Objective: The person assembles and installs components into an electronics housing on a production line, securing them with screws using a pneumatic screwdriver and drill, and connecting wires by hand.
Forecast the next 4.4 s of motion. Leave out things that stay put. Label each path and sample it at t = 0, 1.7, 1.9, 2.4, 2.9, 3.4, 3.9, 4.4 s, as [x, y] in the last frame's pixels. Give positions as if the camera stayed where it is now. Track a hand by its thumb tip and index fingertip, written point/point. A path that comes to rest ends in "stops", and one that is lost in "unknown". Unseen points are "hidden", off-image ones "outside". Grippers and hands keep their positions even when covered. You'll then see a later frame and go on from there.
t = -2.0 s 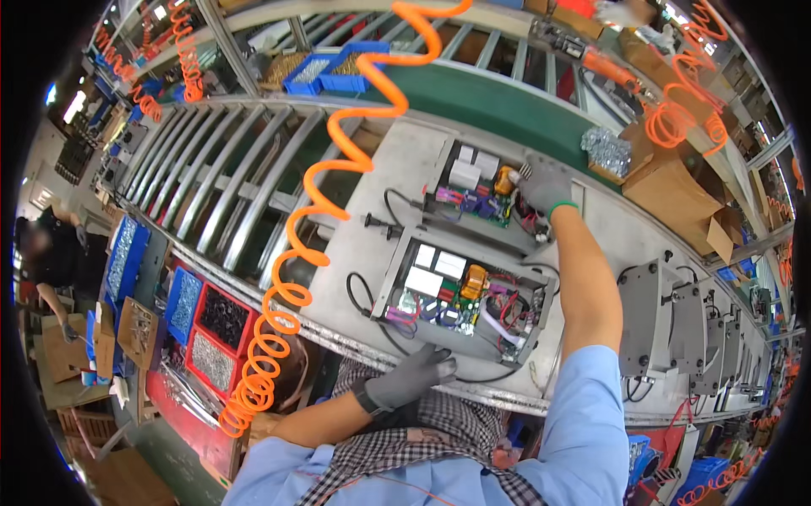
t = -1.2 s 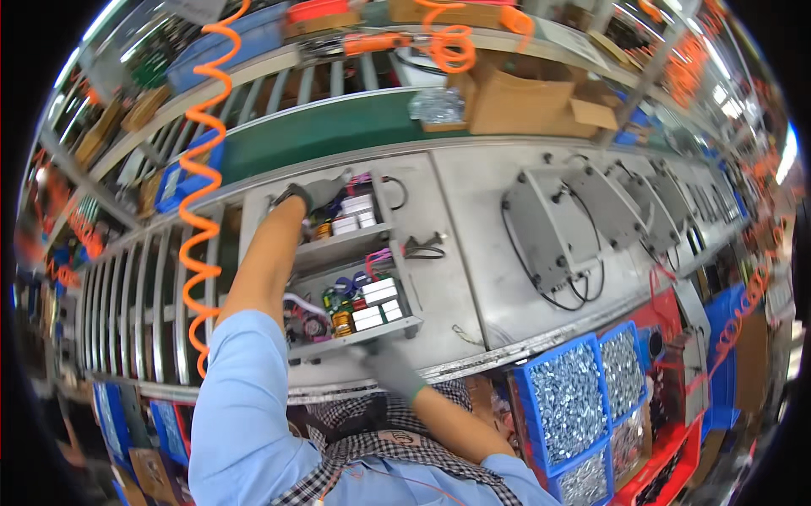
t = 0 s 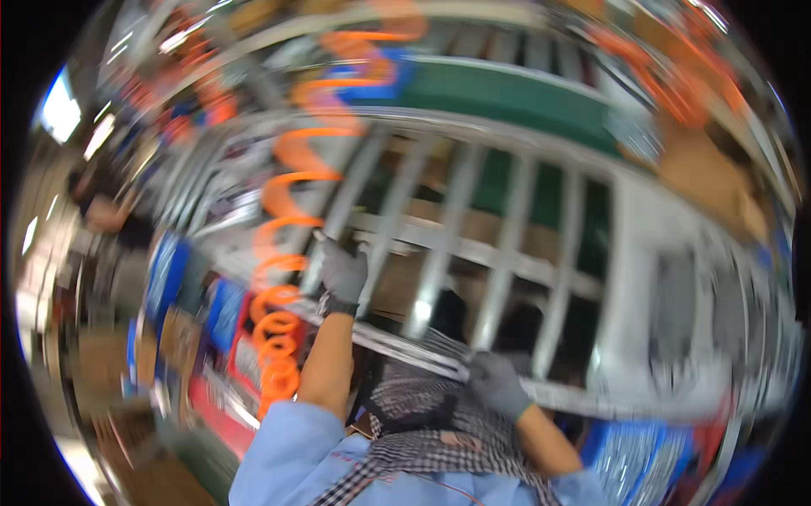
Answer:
gray metal pallet: [678, 297] [504, 260] [488, 259] stops
gray housing with spool spindle: [674, 306] [524, 292] [506, 314] [476, 322] stops
gray housing with spool spindle: [729, 316] [557, 208] [521, 221] [494, 221] stops
left hand: [359, 243]/[331, 226] [514, 341]/[527, 318] [476, 359]/[487, 333] [472, 352]/[465, 319] [553, 256]/[548, 245] [548, 267]/[534, 264] [551, 295]/[541, 281] [530, 345]/[518, 341]
right hand: [461, 371]/[459, 358] [560, 247]/[551, 217] [546, 261]/[535, 235] [593, 244]/[599, 231] [566, 237]/[565, 234] [566, 235]/[563, 236] [589, 307]/[592, 294] [549, 337]/[558, 320]

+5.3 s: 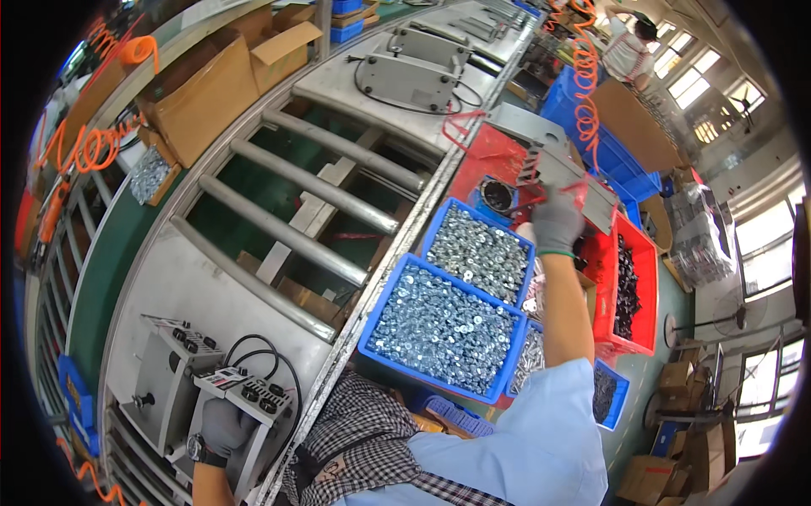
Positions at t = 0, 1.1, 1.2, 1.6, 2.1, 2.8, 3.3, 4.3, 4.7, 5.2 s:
red-handled brush: [564, 190] hidden hidden [240, 272] [150, 324] [154, 314] [223, 355] [232, 378] [281, 408] [301, 363]
left hand: [255, 409]/[253, 394] [166, 357]/[161, 346] [185, 339]/[180, 321] [207, 338]/[204, 325] [199, 331]/[205, 324] [200, 339]/[203, 334] [193, 356]/[190, 345] [264, 383]/[268, 376] [276, 382]/[279, 379] [265, 398]/[264, 392]
right hand: [542, 199]/[547, 189] [536, 215]/[546, 201] [549, 200]/[553, 193] [238, 253]/[228, 258] [173, 338]/[174, 339] [182, 339]/[185, 339] [214, 355]/[213, 340] [250, 386]/[250, 388] [285, 402]/[280, 402] [264, 385]/[267, 386]

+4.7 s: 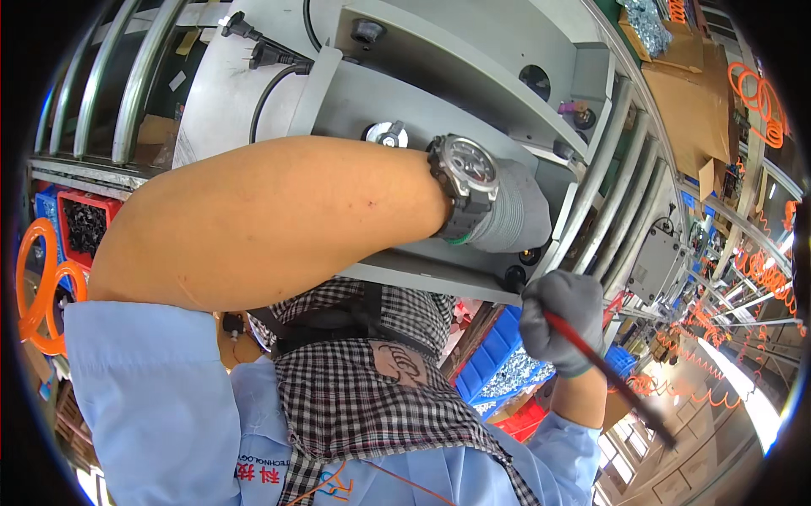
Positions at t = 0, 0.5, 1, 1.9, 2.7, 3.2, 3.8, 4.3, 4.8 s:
red-handled brush: [593, 358] [557, 293] [557, 392] hidden hidden hidden hidden hidden hidden
flat metal strip: hidden hidden hidden [489, 370] [491, 370] [494, 371] [504, 370] [523, 341] [561, 268]
silver flange nut: hidden hidden hidden [541, 326] [542, 318] [545, 338] [581, 331] [575, 94] [559, 90]
left hand: [501, 226]/[495, 220] [466, 199]/[469, 194] [501, 103]/[501, 89] [535, 328]/[545, 324] [540, 324]/[543, 317] [541, 341]/[551, 342] [585, 335]/[585, 326] [583, 105]/[585, 88] [534, 89]/[536, 78]
right hand: [532, 293]/[533, 288] [534, 246]/[521, 238] [558, 385]/[562, 383] [490, 372]/[488, 373] [492, 371]/[491, 370] [496, 375]/[495, 371] [505, 372]/[504, 371] [536, 390]/[536, 389] [556, 268]/[567, 265]

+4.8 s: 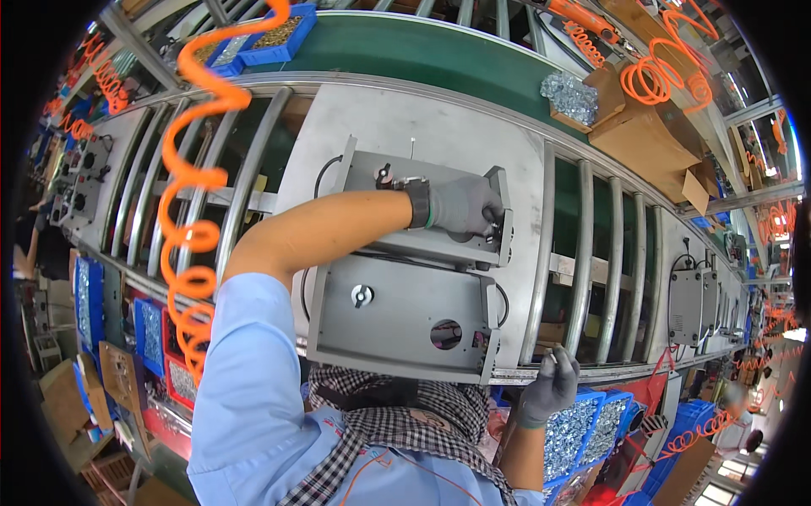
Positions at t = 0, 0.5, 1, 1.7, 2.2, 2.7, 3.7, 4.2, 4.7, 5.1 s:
flat metal strip: [550, 353] [503, 253] [489, 241] [487, 250] hidden hidden hidden hidden hidden hidden
left hand: [487, 229]/[489, 219] [492, 238]/[490, 228] [482, 234]/[488, 224] [479, 244]/[481, 236] [484, 249]/[482, 240] [495, 243]/[478, 255] [487, 247]/[479, 246] [488, 252]/[475, 253] [477, 252]/[470, 248] [447, 212]/[446, 207]
right hand: [546, 355]/[554, 349] [503, 263]/[513, 257] [495, 249]/[498, 246] [495, 245]/[500, 245] [511, 215]/[507, 215] [510, 214]/[508, 215] [507, 219]/[507, 220] [506, 219]/[506, 220] [499, 218]/[499, 219] [488, 294]/[503, 280]

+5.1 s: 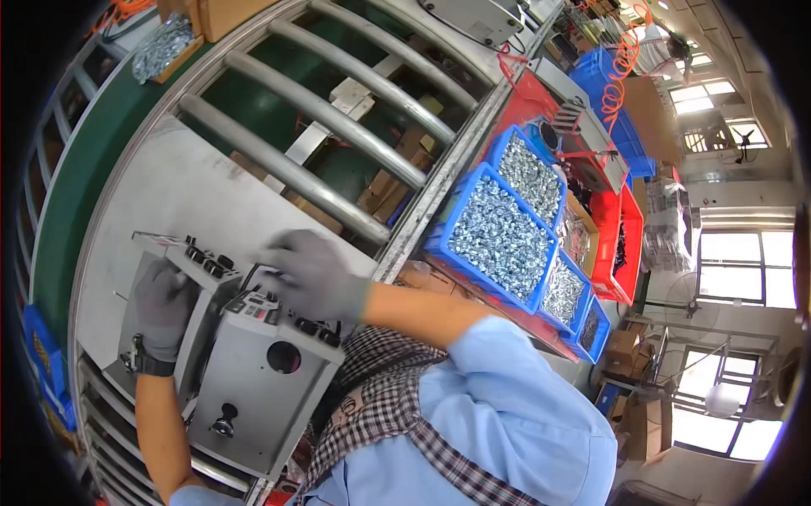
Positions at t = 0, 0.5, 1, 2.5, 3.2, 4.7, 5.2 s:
silver flange nut: hidden [492, 234] [493, 223] [231, 248] hidden hidden hidden
left hand: [184, 278]/[178, 280] [177, 278]/[168, 272] [160, 263]/[153, 260] [191, 253]/[196, 249] [249, 265]/[248, 272] [264, 254]/[264, 259] [270, 249]/[267, 253]
right hand: [279, 272]/[268, 253] [492, 235]/[490, 228] [497, 232]/[495, 224] [226, 242]/[220, 216] [223, 234]/[229, 220] [216, 236]/[221, 224] [217, 234]/[222, 221]

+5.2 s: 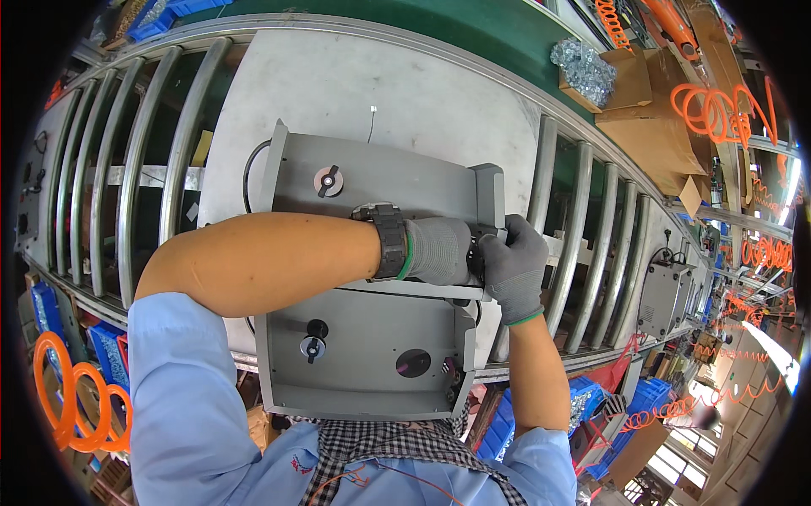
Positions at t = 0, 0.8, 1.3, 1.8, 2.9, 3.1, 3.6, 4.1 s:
silver flange nut: hidden hidden hidden hidden hidden [551, 402] [560, 392] [574, 385]
left hand: [471, 275]/[454, 264] [459, 280]/[447, 270] [465, 283]/[452, 277] [453, 257]/[457, 244] [555, 406]/[569, 399] [545, 405]/[555, 397] [556, 394]/[560, 389] [578, 391]/[574, 381]
right hand: [489, 237]/[494, 233] [489, 237]/[493, 229] [488, 243]/[491, 235] [460, 219]/[465, 216] [524, 442]/[527, 437] stops

